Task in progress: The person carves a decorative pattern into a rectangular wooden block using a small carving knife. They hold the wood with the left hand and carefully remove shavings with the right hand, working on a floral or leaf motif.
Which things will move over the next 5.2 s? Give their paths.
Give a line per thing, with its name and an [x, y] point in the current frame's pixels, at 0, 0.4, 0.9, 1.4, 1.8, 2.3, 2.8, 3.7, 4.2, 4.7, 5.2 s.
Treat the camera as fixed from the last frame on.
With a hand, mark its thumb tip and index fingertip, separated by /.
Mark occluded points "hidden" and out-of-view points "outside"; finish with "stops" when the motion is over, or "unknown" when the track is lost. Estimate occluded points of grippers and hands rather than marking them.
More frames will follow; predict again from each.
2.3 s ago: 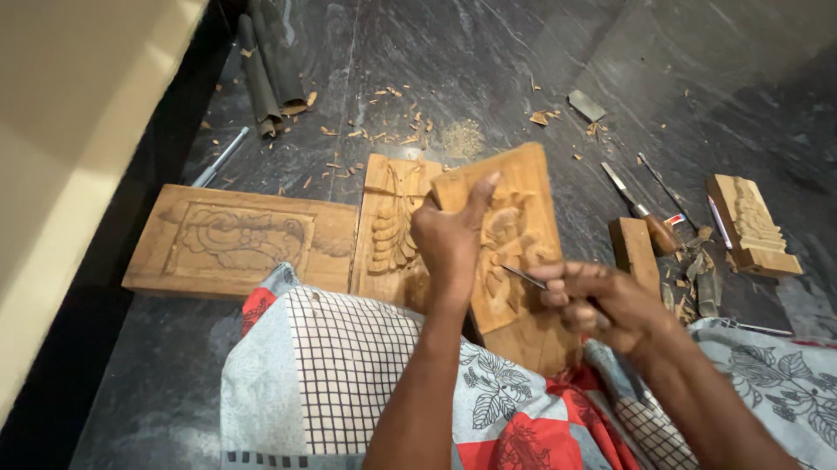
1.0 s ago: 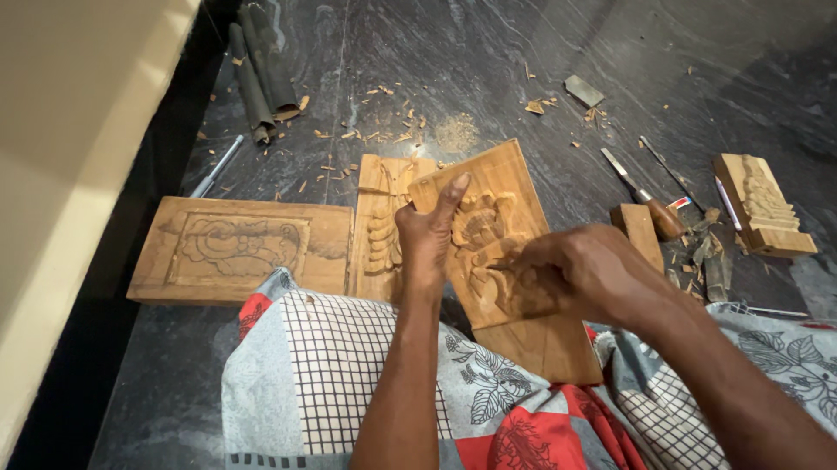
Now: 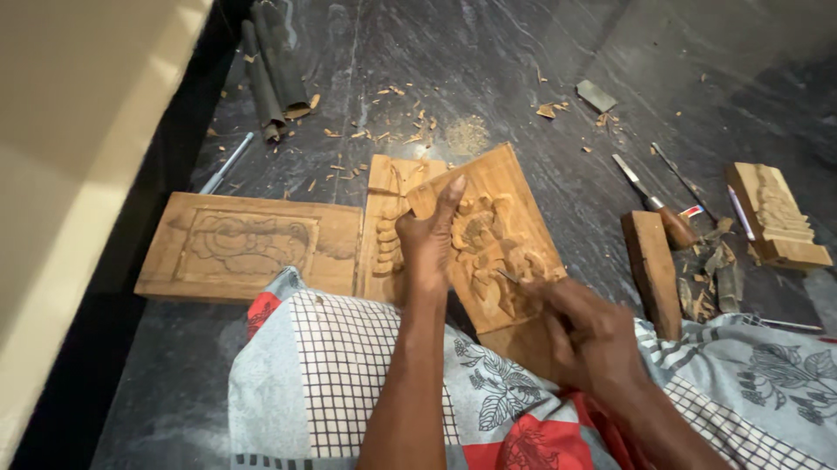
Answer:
small wooden-handled carving knife: [531, 287] [521, 278] [520, 274] [503, 280] [532, 282] [524, 284] [520, 291] [515, 283] [531, 284] [515, 269] [532, 259]
left hand: [461, 183]/[449, 183] [463, 182]/[449, 180] [464, 183]/[447, 191] [455, 180]/[438, 188] [460, 182]/[441, 190] [463, 190]/[451, 185] [461, 186]/[442, 185] [459, 187]/[454, 190] [452, 187]/[433, 203] [454, 185]/[431, 223] [453, 189]/[435, 207]
right hand: [552, 311]/[531, 285] [541, 294]/[517, 282] [533, 286]/[513, 274] [519, 309]/[497, 282] [541, 296]/[526, 279] [545, 306]/[525, 289] [533, 315]/[518, 299] [509, 329]/[511, 288] [536, 290]/[531, 276] [517, 287]/[514, 271] [537, 264]/[523, 257]

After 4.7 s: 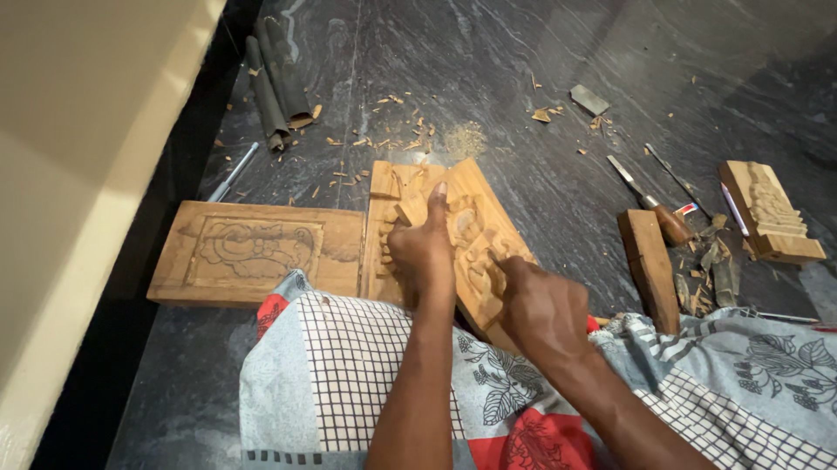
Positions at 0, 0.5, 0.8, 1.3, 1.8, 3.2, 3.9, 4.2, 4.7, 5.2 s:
wooden block with carved floral relief: [485, 264] [484, 266] [485, 267] [458, 276] [456, 273] [460, 270] [460, 273] [459, 271] [461, 277] [459, 269]
small wooden-handled carving knife: [505, 266] [521, 257] [519, 249] [496, 239] [489, 234] [482, 236] [499, 246] [489, 244] [496, 245] [500, 257]
left hand: [443, 186]/[424, 225] [442, 191]/[426, 209] [427, 188]/[425, 210] [397, 231]/[387, 226] [393, 225]/[390, 228] [401, 226]/[392, 221] [398, 228]/[388, 223] [401, 227]/[392, 225] [398, 229]/[388, 230] [398, 230]/[390, 224]
right hand: [508, 284]/[504, 268] [526, 261]/[513, 254] [525, 254]/[522, 238] [485, 236]/[503, 213] [468, 243]/[471, 245] [465, 242]/[470, 241] [475, 253]/[476, 258] [467, 249]/[472, 250] [471, 258]/[474, 264] [475, 257]/[482, 264]

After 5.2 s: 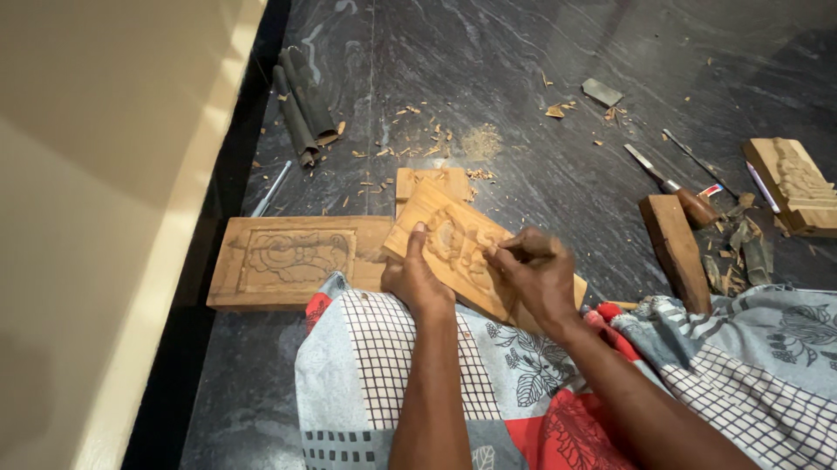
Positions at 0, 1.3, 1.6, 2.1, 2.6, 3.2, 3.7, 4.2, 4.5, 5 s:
small wooden-handled carving knife: [518, 245] [494, 252] [530, 241] [522, 245] [499, 259] [515, 243] [503, 251] [525, 241] [513, 245] [502, 259]
right hand: [494, 247]/[500, 253] [479, 248]/[490, 258] [504, 242]/[508, 246] [495, 250]/[499, 252] [482, 256]/[486, 254] [492, 250]/[499, 252] [481, 245]/[487, 252] [499, 249]/[500, 245] [486, 251]/[489, 246] [484, 266]/[482, 266]

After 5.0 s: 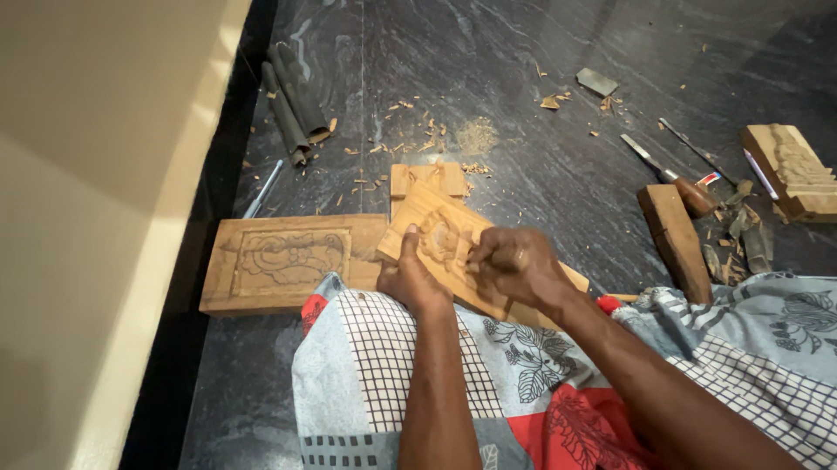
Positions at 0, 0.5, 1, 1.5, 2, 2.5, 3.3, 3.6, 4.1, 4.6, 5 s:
small wooden-handled carving knife: [497, 258] [527, 239] [503, 244] [502, 243] [507, 234] [500, 248] [526, 236] [515, 240] [548, 230] [522, 247] [505, 236]
right hand: [479, 266]/[476, 266] [494, 247]/[498, 249] [479, 252]/[489, 249] [482, 248]/[488, 248] [481, 246]/[486, 247] [472, 259]/[477, 258] [494, 247]/[496, 245] [483, 250]/[488, 251] [519, 234]/[518, 237] [492, 248]/[496, 250] [481, 240]/[482, 246]

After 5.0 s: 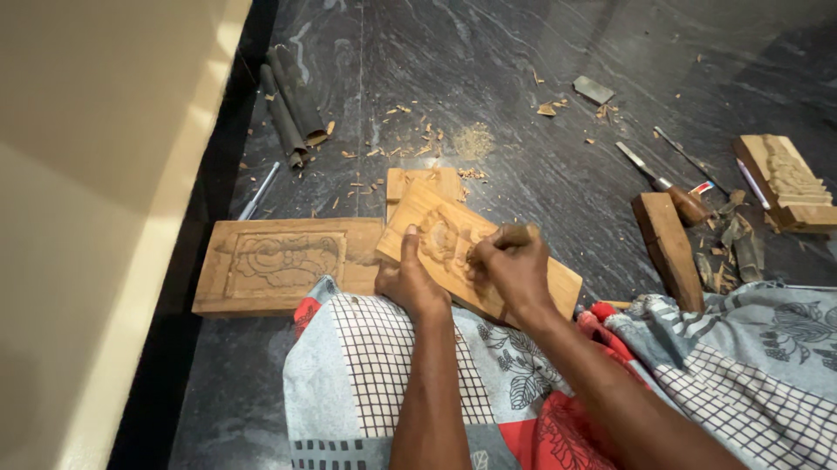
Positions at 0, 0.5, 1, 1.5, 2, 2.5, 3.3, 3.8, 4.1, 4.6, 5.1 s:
wooden block with carved floral relief: [473, 258] [463, 257] [497, 307] [531, 277] stops
small wooden-handled carving knife: [502, 242] [571, 274] [597, 242] [605, 258] [583, 263] [598, 260] [589, 270] [581, 261] [600, 256] [586, 261] [602, 259]
left hand: [411, 231]/[402, 229] [394, 240]/[388, 236] [463, 302]/[454, 283] [500, 305]/[495, 286] [506, 320]/[494, 296] [511, 327]/[501, 304] [508, 328]/[497, 306] [509, 328]/[498, 309] [508, 331]/[499, 308] [507, 330]/[495, 310] [504, 330]/[490, 307]
right hand: [479, 245]/[479, 251] [543, 266]/[548, 269] [572, 233]/[568, 234] [572, 253]/[568, 255] [558, 263]/[559, 265] [578, 260]/[572, 264] [562, 276]/[557, 264] [557, 276]/[547, 274] [572, 268]/[567, 260] [563, 271]/[555, 262] [579, 279]/[573, 276]

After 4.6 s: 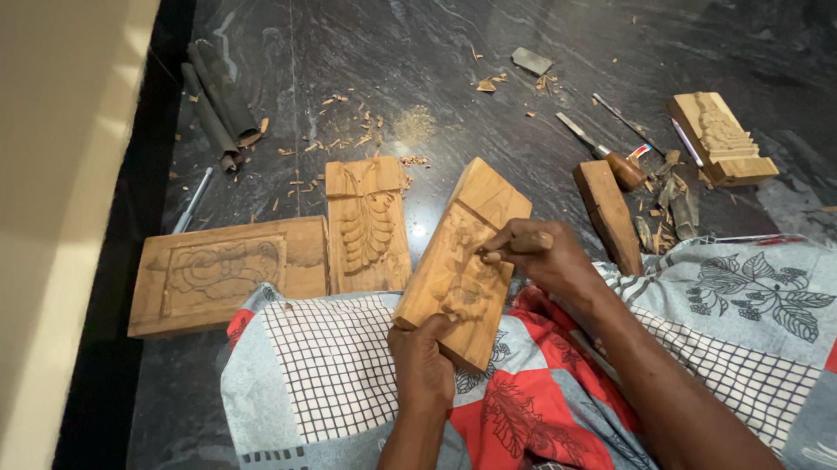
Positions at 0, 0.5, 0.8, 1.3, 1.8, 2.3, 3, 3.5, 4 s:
wooden block with carved floral relief: [464, 265] [467, 267] [467, 268] [465, 267] [463, 267] [477, 275] [474, 276] [474, 275] [482, 277]
small wooden-handled carving knife: [517, 244] [530, 241] [530, 242] [490, 243] [495, 253] [530, 246] [494, 240] [484, 247] [519, 245]
right hand: [495, 256]/[487, 248] [509, 263]/[504, 260] [504, 252]/[501, 253] [476, 256]/[483, 253] [478, 270]/[496, 268] [503, 264]/[510, 267] [489, 258]/[483, 260] [486, 268]/[478, 266] [497, 257]/[501, 256]

